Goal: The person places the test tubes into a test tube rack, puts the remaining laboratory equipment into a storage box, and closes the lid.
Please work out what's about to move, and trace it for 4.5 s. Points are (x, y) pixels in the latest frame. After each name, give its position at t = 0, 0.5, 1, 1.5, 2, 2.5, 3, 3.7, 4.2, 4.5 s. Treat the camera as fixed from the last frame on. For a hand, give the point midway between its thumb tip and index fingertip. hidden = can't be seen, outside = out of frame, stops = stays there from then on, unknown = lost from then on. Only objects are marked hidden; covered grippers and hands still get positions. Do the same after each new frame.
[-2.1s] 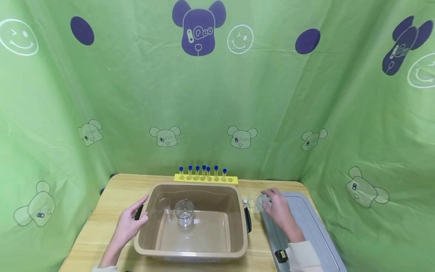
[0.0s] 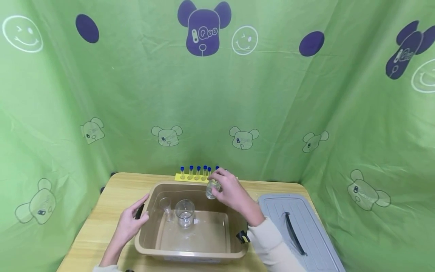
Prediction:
small clear glass bottle: (213, 189) (206, 197) (202, 206) (201, 212) (202, 215) stops
right hand: (220, 183) (215, 194) (211, 201) (211, 206) (213, 210) (213, 211) (213, 210) (220, 183) (245, 176) (252, 184)

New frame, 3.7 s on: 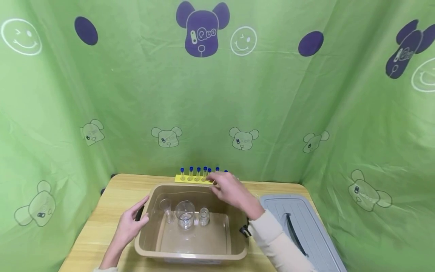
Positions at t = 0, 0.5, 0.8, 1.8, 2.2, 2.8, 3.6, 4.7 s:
glass alcohol lamp: (247, 206) (247, 206) (247, 206) (247, 206) (247, 206) (247, 205) (248, 202) (244, 184)
right hand: (219, 184) (244, 176) (252, 184) (254, 203) (254, 204) (255, 204) (258, 198) (255, 179)

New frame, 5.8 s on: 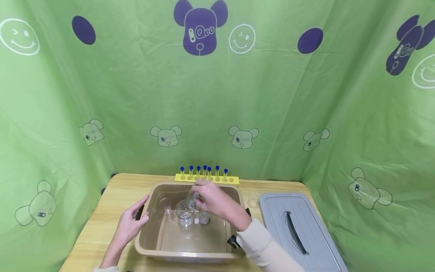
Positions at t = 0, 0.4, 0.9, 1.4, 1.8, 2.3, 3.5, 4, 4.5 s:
glass alcohol lamp: (192, 202) (180, 212) (173, 223) (171, 229) (167, 233) (169, 235) (175, 235) stops
right hand: (205, 197) (193, 207) (184, 218) (181, 226) (181, 230) (181, 233) (182, 221) (196, 204) (214, 192)

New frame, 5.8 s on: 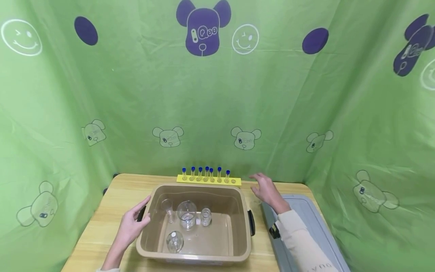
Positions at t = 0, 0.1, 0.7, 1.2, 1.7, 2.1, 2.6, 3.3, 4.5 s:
small glass beaker: (255, 201) (255, 201) (255, 201) (253, 201) (257, 194) (263, 189) (268, 182) (240, 187) (215, 214)
brown plastic storage box: (194, 224) (194, 224) (194, 224) (195, 223) (200, 222) (205, 221) (210, 220) stops
left hand: (162, 205) (162, 205) (162, 205) (162, 204) (167, 203) (172, 202) (176, 202) stops
right hand: (261, 182) (261, 185) (262, 196) (263, 198) (266, 191) (270, 185) (274, 177) (248, 183) (221, 215)

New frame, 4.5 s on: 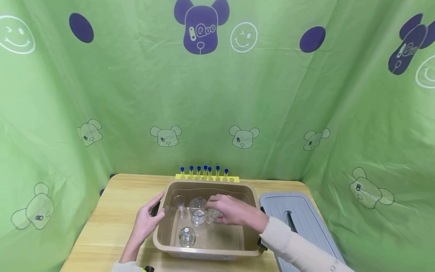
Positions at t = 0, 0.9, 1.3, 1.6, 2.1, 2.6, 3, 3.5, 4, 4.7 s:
small glass beaker: (215, 214) (207, 232) (207, 239) (208, 240) (209, 240) (212, 241) stops
right hand: (221, 214) (217, 231) (218, 234) (217, 234) (219, 234) (218, 217) (235, 195) (269, 182) (295, 192) (300, 216)

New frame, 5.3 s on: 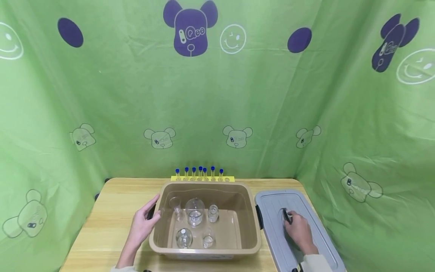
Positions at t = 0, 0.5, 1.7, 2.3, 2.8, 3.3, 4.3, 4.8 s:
gray lid with black handle: (294, 230) (294, 231) (295, 207) (267, 196) (239, 197) (218, 205) (202, 217) (203, 218)
left hand: (171, 202) (171, 202) (168, 204) (166, 205) (164, 206) stops
right hand: (297, 216) (301, 216) (304, 185) (279, 176) (253, 180) (231, 191) (211, 205) (209, 209)

